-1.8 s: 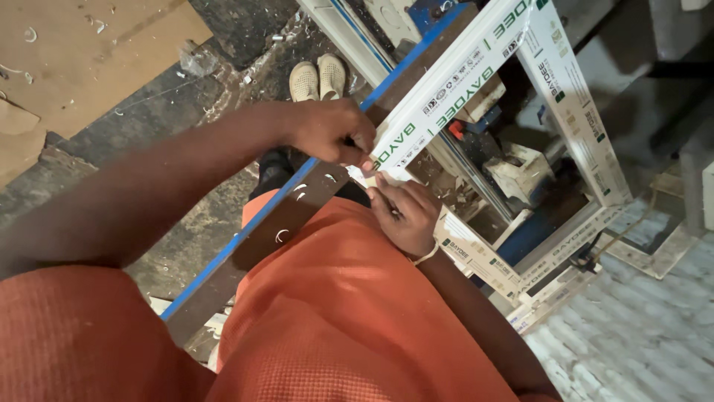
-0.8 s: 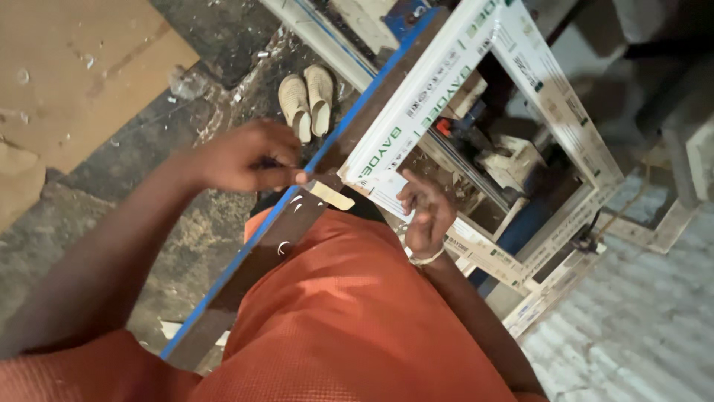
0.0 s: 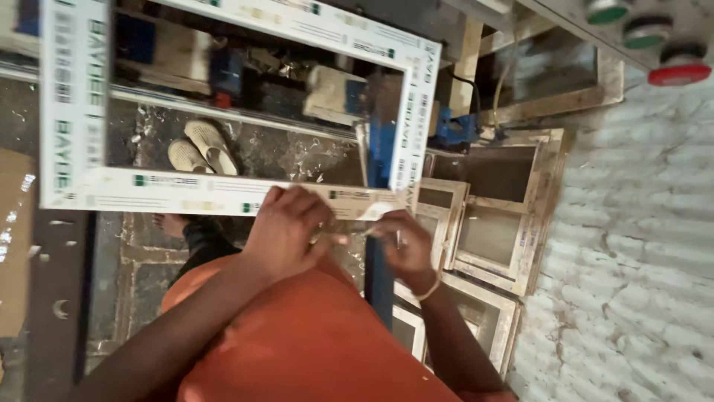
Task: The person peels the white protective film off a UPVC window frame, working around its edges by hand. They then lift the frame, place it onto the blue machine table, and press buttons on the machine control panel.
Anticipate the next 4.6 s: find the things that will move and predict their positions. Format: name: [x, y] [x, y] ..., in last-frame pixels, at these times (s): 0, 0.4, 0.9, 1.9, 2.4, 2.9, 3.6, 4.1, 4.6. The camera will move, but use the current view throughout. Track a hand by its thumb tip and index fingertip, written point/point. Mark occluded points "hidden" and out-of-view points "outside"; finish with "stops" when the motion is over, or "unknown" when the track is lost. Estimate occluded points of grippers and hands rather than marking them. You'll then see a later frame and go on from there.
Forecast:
white UPVC window frame: [245, 98] [267, 116] [250, 116] [256, 114] [262, 121] [267, 125] [262, 124] [264, 135] [272, 140]
small scraper blade with taped handle: [359, 229] [416, 192] [377, 196] [377, 198] [380, 197] [377, 200] [379, 199] [388, 201] [388, 203]
left hand: [331, 240]/[327, 213] [344, 228]/[346, 188] [386, 285]/[352, 258] [367, 196]/[366, 194] [368, 197]/[365, 196] [366, 200]/[361, 199] [369, 204]/[366, 200] [376, 198]/[375, 196] [375, 197]/[370, 166]
right hand: [385, 228]/[379, 227] [421, 193]/[425, 188] [390, 193]/[390, 191] [388, 196]/[387, 191] [385, 196]/[388, 192] [387, 201]/[384, 195] [396, 203]/[386, 197] [405, 205]/[398, 200] [406, 206]/[402, 207]

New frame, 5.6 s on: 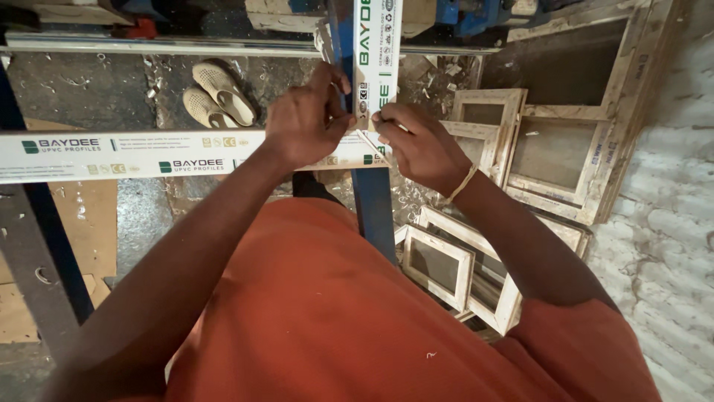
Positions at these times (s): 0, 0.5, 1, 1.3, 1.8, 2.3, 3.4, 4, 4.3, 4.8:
white UPVC window frame: [184, 50] [178, 45] [183, 48] [185, 51] [186, 50] [186, 43] [187, 46] [194, 47] [196, 40] [183, 32]
left hand: [349, 119]/[338, 87] [354, 115]/[345, 97] [357, 120]/[337, 123] [354, 122]/[335, 125] [351, 127]/[331, 127] [347, 128]/[333, 128] [345, 129]/[338, 124] [349, 140]/[344, 132] [346, 140]/[341, 133] [362, 154]/[351, 115]
right hand: [390, 137]/[377, 123] [396, 142]/[382, 131] [393, 139]/[382, 134] [393, 138]/[379, 131] [392, 139]/[376, 130] [389, 140]/[374, 132] [403, 132]/[374, 123] [406, 132]/[380, 127] [404, 136]/[377, 130] [385, 129]/[385, 113]

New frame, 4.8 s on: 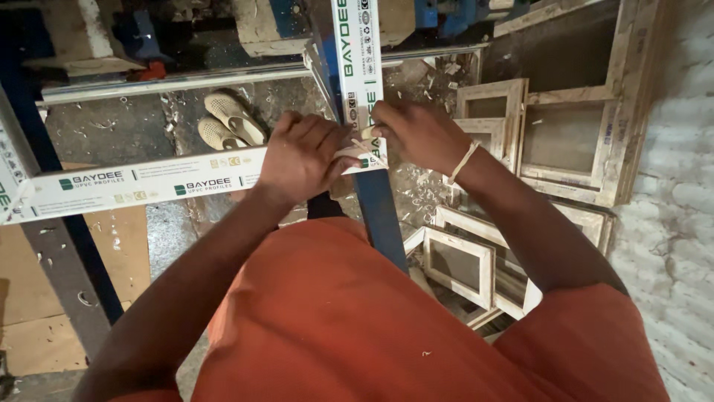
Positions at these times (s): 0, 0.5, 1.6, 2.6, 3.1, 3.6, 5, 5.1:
white UPVC window frame: [184, 69] [180, 89] [193, 101] [187, 94] [198, 98] [193, 95] stops
small scraper blade with taped handle: [368, 133] [350, 155] [353, 153] [345, 159] hidden hidden [326, 164] [326, 163]
left hand: [358, 160]/[345, 124] [340, 192]/[303, 152] [331, 171]/[343, 147] [330, 168]/[339, 117] [343, 194]/[353, 134] [330, 195]/[339, 139] [292, 151]/[287, 84] [290, 155]/[288, 87]
right hand: [379, 134]/[378, 118] [386, 160]/[357, 153] [377, 160]/[361, 151] [367, 170]/[348, 168] [360, 206]/[353, 157] [367, 198]/[345, 161] [348, 211]/[330, 172] [349, 207]/[330, 172]

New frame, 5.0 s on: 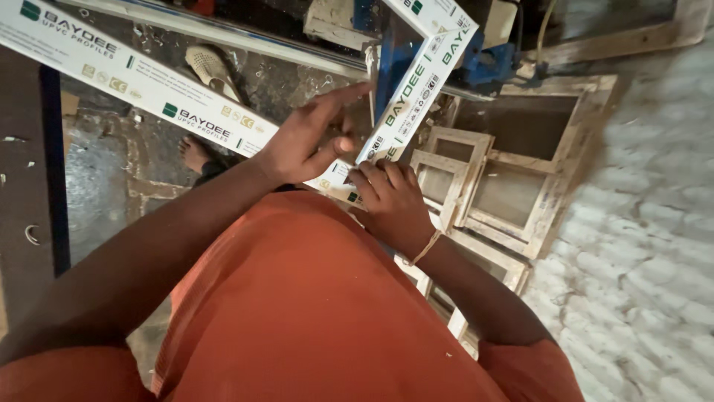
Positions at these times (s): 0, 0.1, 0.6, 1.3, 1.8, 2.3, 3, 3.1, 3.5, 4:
white UPVC window frame: [240, 50] [239, 49] [263, 44] [262, 47] [254, 55] [257, 66] [246, 70] [243, 68] [238, 64] [238, 63]
small scraper blade with taped handle: [348, 163] [348, 162] hidden hidden [365, 190] [359, 191] [380, 187] [374, 191] [364, 194] [364, 193]
left hand: [352, 144]/[362, 82] [352, 148]/[365, 85] [368, 177]/[365, 156] [363, 186]/[355, 168] [351, 185]/[355, 180] [356, 164]/[351, 142] [345, 190]/[343, 183] [345, 192]/[345, 186] [334, 193]/[344, 192] [338, 203]/[347, 191]
right hand: [353, 213]/[353, 172] [356, 209]/[353, 173] [360, 207]/[361, 169] [358, 208]/[358, 175] [375, 194]/[369, 184] [378, 190]/[369, 189] [379, 197]/[368, 187] [373, 195]/[374, 185] stops

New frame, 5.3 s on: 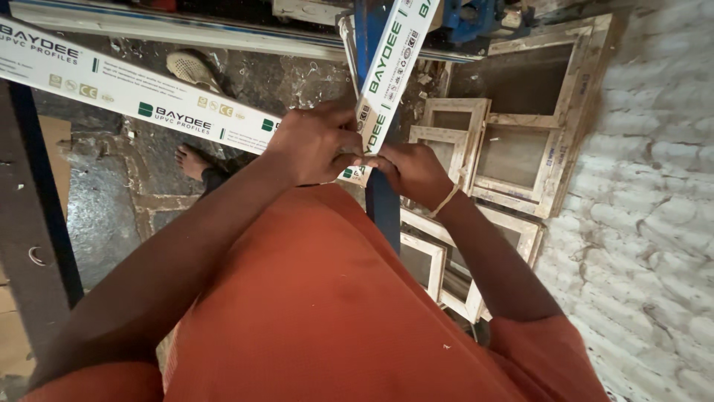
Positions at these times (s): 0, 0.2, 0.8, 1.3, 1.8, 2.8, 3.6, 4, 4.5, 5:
white UPVC window frame: [212, 39] [215, 41] [210, 42] [204, 13] [204, 14] outside outside outside [256, 98] [174, 120]
small scraper blade with taped handle: [366, 160] [367, 163] [365, 167] [358, 163] [354, 173] [348, 184] hidden hidden hidden [238, 230]
left hand: [351, 163]/[352, 156] [356, 171]/[350, 157] [343, 176]/[353, 167] [344, 168]/[360, 146] [331, 177]/[349, 168] [334, 165]/[345, 154] [191, 144]/[154, 119] [247, 133]/[204, 87] [175, 166]/[131, 108] [87, 21]/outside
right hand: [372, 162]/[369, 155] [375, 161]/[375, 158] [374, 166]/[373, 159] [368, 164]/[362, 155] [358, 171]/[362, 169] [359, 183]/[355, 177] outside outside [323, 110]/[361, 83] [194, 218]/[228, 198]

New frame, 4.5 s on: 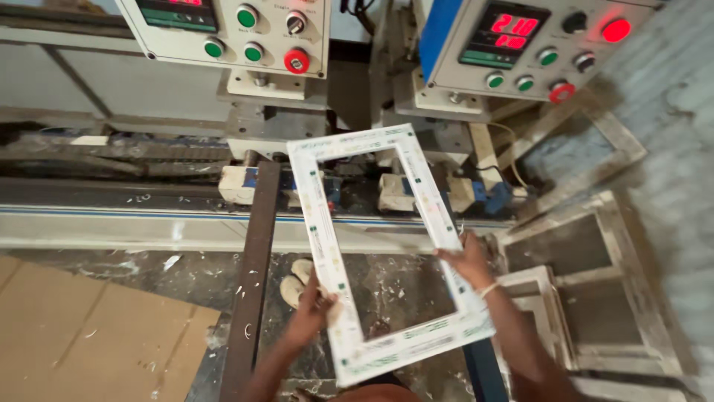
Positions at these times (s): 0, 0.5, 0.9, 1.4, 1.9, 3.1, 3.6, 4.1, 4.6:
white UPVC window frame: [387, 246] [353, 250] [357, 210] [364, 190] [332, 186] [332, 186] [324, 188] [338, 194] [336, 192]
small scraper blade with taped handle: hidden [382, 322] [385, 280] [389, 235] [306, 237] [300, 240] [296, 240] [293, 244] [290, 241]
left hand: [337, 292]/[318, 260] [324, 211]/[322, 170] [333, 174]/[345, 146] [273, 210]/[268, 197] [291, 235]/[291, 230] [294, 237]/[296, 235] [292, 224]/[290, 169] [302, 256]/[272, 221] [299, 259]/[271, 217]
right hand: [427, 247]/[447, 232] [357, 309]/[374, 301] [351, 320]/[349, 289] [390, 224]/[383, 239] [301, 238]/[303, 231] [298, 245]/[299, 237] [299, 247]/[297, 236] [293, 248]/[294, 238] [291, 247]/[291, 237]

